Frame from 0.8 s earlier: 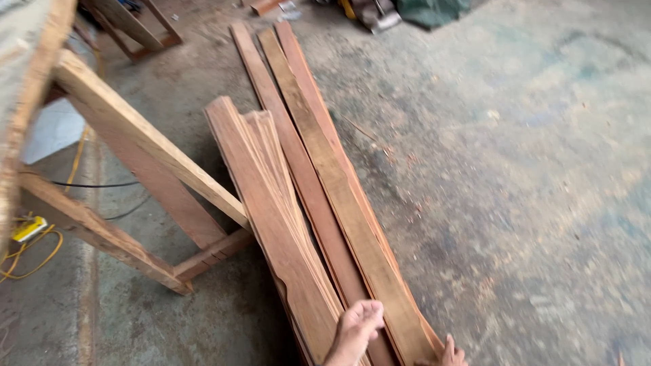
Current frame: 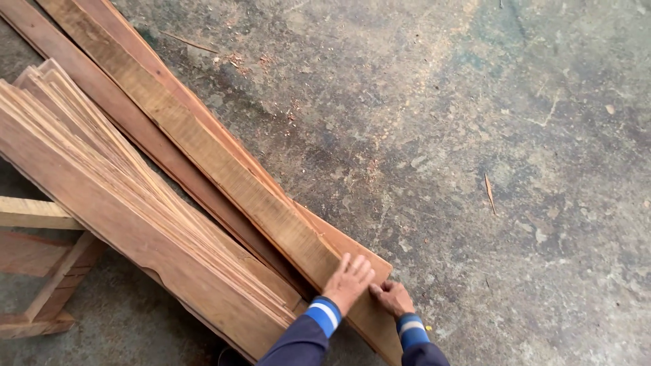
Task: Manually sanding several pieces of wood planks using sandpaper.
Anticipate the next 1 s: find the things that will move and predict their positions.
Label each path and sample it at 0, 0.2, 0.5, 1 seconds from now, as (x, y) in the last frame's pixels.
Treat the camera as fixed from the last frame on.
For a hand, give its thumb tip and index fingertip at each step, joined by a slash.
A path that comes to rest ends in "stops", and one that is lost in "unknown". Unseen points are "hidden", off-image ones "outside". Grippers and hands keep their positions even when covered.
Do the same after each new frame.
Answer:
bunch of long thin planks with olive-brown top: (212, 161) (219, 173) (212, 169) hidden
long reddish-brown plank: (331, 237) (331, 237) (316, 234) (316, 195)
left hand: (351, 287)/(371, 267) (359, 285)/(359, 282) (358, 289)/(359, 291) unknown
right hand: (373, 285)/(379, 291) (376, 283)/(378, 288) (369, 280)/(382, 259) (410, 238)/(418, 232)

